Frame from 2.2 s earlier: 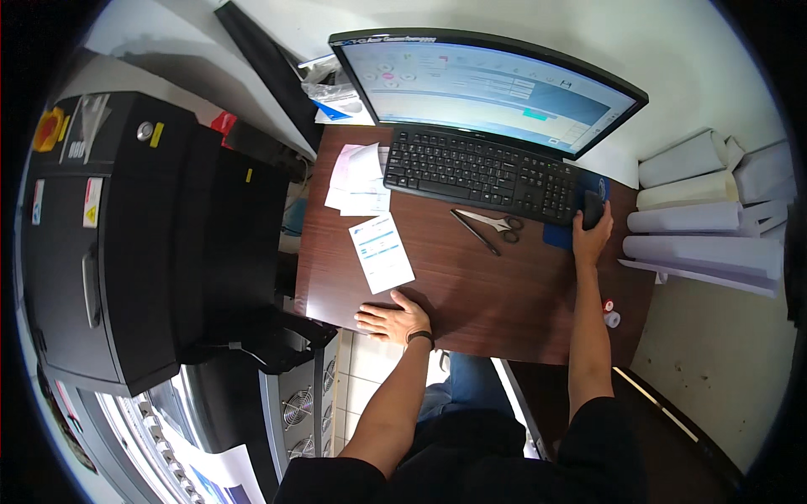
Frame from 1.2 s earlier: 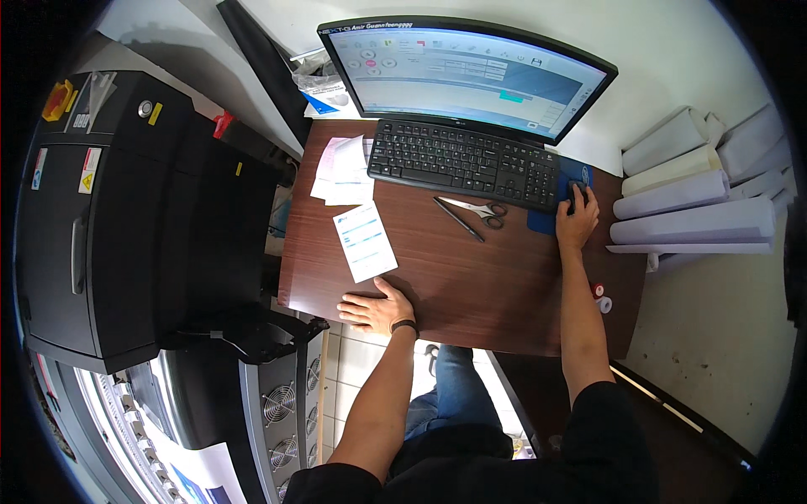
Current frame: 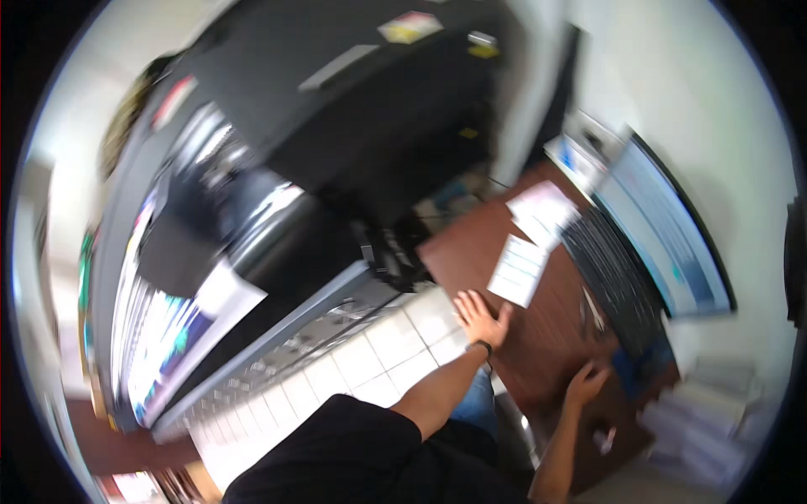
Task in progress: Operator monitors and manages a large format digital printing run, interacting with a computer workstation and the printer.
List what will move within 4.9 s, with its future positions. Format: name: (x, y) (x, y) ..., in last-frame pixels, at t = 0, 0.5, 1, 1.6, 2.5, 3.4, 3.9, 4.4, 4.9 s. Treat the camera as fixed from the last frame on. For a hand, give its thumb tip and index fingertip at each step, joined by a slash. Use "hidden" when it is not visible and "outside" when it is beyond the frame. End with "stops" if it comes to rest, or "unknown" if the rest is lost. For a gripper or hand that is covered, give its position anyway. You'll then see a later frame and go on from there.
left hand: (507, 308)/(471, 292) (309, 448)/(352, 401) unknown
right hand: (591, 364)/(602, 366) (431, 327)/(432, 319) (327, 271)/(340, 266) (334, 264)/(344, 257) (265, 340)/(261, 319) (263, 340)/(260, 322) (269, 338)/(272, 319) stops

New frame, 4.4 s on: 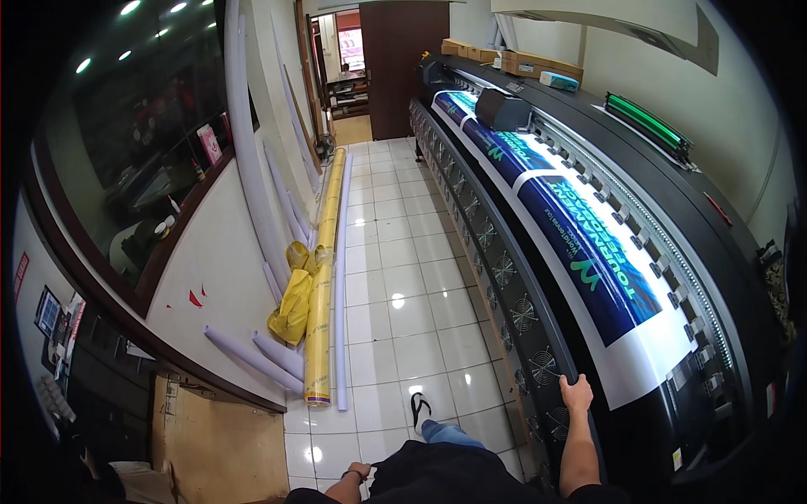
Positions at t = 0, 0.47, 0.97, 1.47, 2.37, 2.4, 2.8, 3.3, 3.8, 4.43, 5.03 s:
left hand: (371, 463)/(368, 472) (382, 442)/(381, 451) (393, 448)/(388, 453) (396, 448)/(392, 453) (387, 452)/(383, 457) stops

